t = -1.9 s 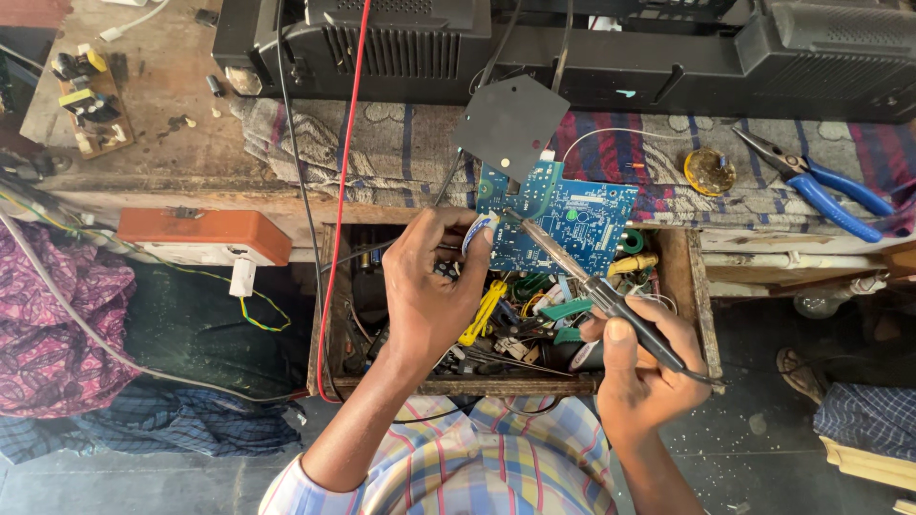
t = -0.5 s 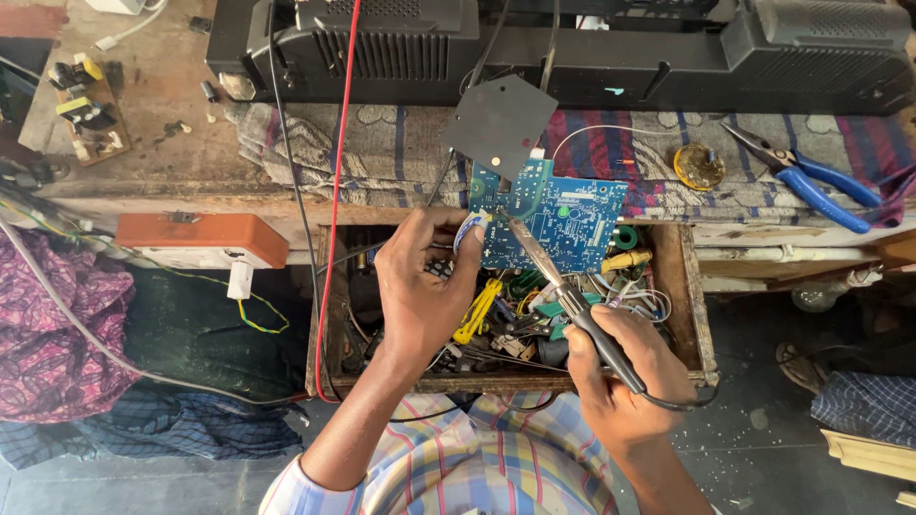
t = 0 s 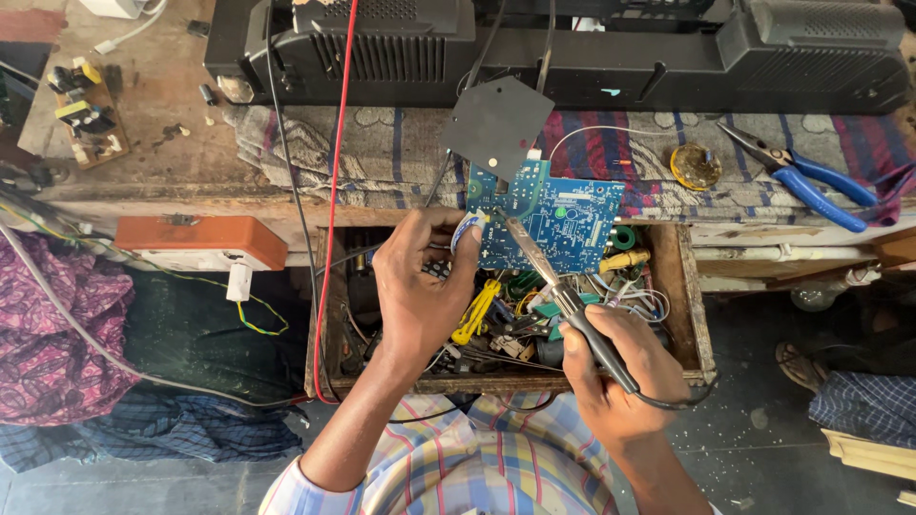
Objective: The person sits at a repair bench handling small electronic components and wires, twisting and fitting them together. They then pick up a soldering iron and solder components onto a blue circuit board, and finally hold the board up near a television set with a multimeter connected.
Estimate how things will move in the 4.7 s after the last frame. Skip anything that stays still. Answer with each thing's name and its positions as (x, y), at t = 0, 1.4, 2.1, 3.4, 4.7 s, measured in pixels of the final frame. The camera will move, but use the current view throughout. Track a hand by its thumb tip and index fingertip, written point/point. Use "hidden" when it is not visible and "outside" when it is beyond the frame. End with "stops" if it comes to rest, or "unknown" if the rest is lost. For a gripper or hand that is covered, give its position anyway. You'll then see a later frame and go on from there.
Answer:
soldering iron with black handle: (565, 298) (567, 299) (709, 295) (797, 302) (596, 298)
small white and blue spool: (467, 232) (466, 233) (640, 195) (674, 154) (487, 234)
left hand: (474, 230)/(461, 218) (472, 232)/(460, 217) (643, 201)/(626, 201) (678, 151)/(664, 152) (488, 228)/(471, 252)
right hand: (574, 332)/(597, 308) (575, 333)/(598, 311) (755, 357)/(765, 344) (809, 327)/(823, 312) (609, 332)/(638, 309)

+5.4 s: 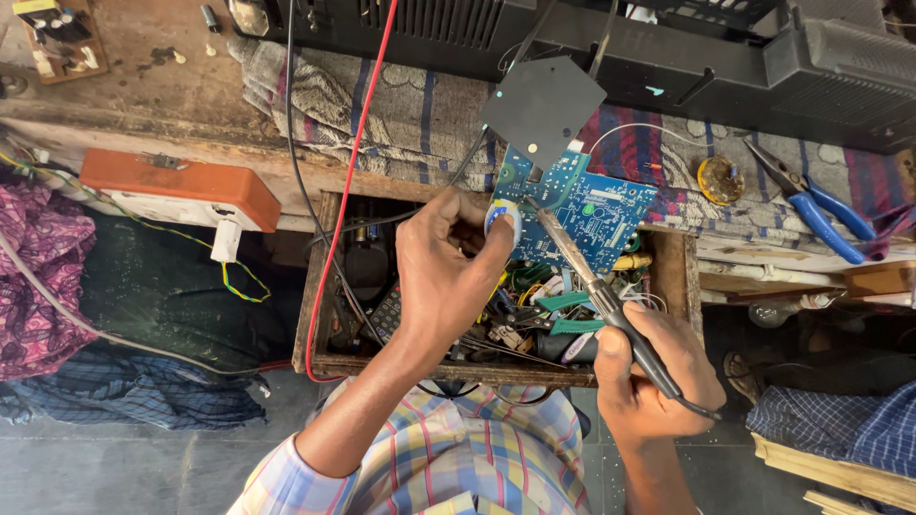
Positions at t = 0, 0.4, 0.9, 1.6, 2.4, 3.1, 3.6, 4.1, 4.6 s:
right hand: (611, 329)/(643, 305) (613, 327)/(642, 304) (610, 332)/(640, 308) (619, 328)/(645, 302) (613, 328)/(638, 300) (631, 320)/(641, 293) (626, 320)/(637, 293) (619, 326)/(626, 298) (616, 326)/(623, 297)

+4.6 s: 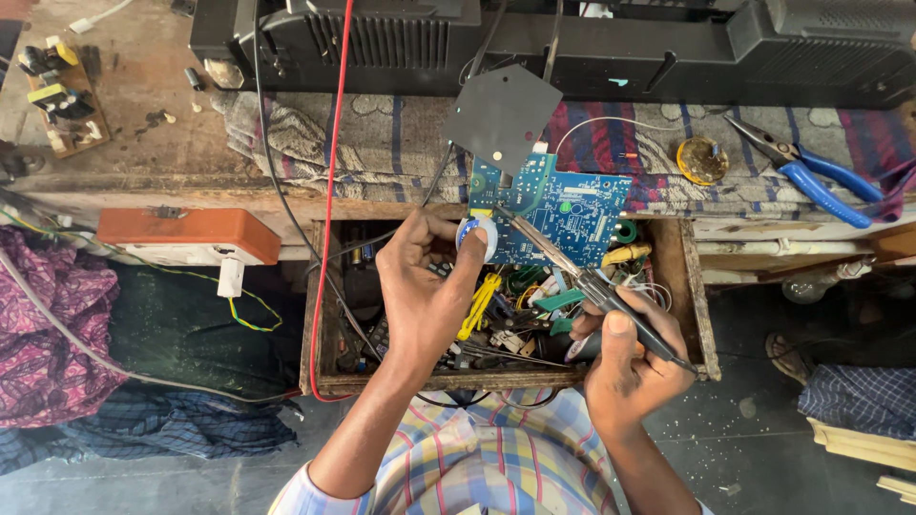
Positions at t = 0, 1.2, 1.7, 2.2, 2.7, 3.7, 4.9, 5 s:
soldering iron with black handle: (594, 286) outside outside outside outside hidden hidden hidden
small white and blue spool: (477, 237) (434, 262) (461, 268) (561, 322) (876, 153) stops
blue circuit board: (550, 213) (550, 213) (550, 213) (550, 213) (550, 213) (549, 213) outside (540, 6)
left hand: (480, 232)/(466, 245) (425, 254)/(412, 252) (456, 272)/(441, 267) (554, 334)/(541, 323) (478, 297)/(472, 277) (464, 280)/(481, 231) outside/(456, 12) outside/(452, 14)
right hand: (617, 319)/(623, 289) outside outside (557, 357)/(563, 299) (829, 156)/(889, 144) (651, 191)/(652, 181) (546, 130)/(551, 114) (541, 124)/(546, 108)

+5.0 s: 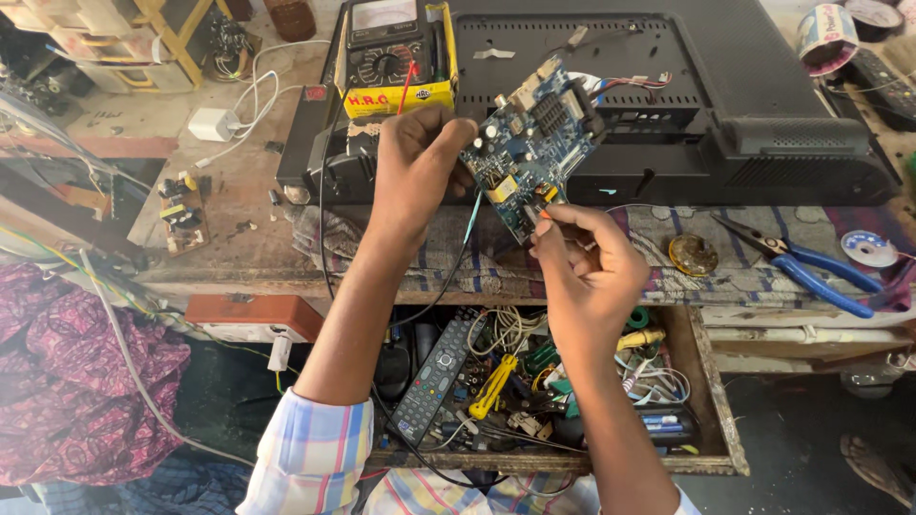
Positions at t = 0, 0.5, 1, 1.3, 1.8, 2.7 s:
blue circuit board: (532, 145) (537, 142) (548, 145) (548, 147) (554, 148) (564, 160)
left hand: (467, 122)/(470, 145) (460, 122)/(452, 158) (468, 143)/(488, 143) (473, 148)/(492, 150) (477, 157)/(491, 164) (478, 167)/(492, 171)
right hand: (545, 225)/(548, 212) (541, 230)/(543, 219) (537, 226)/(540, 214) (541, 227)/(543, 214) (537, 224)/(545, 214) (526, 230)/(537, 219)

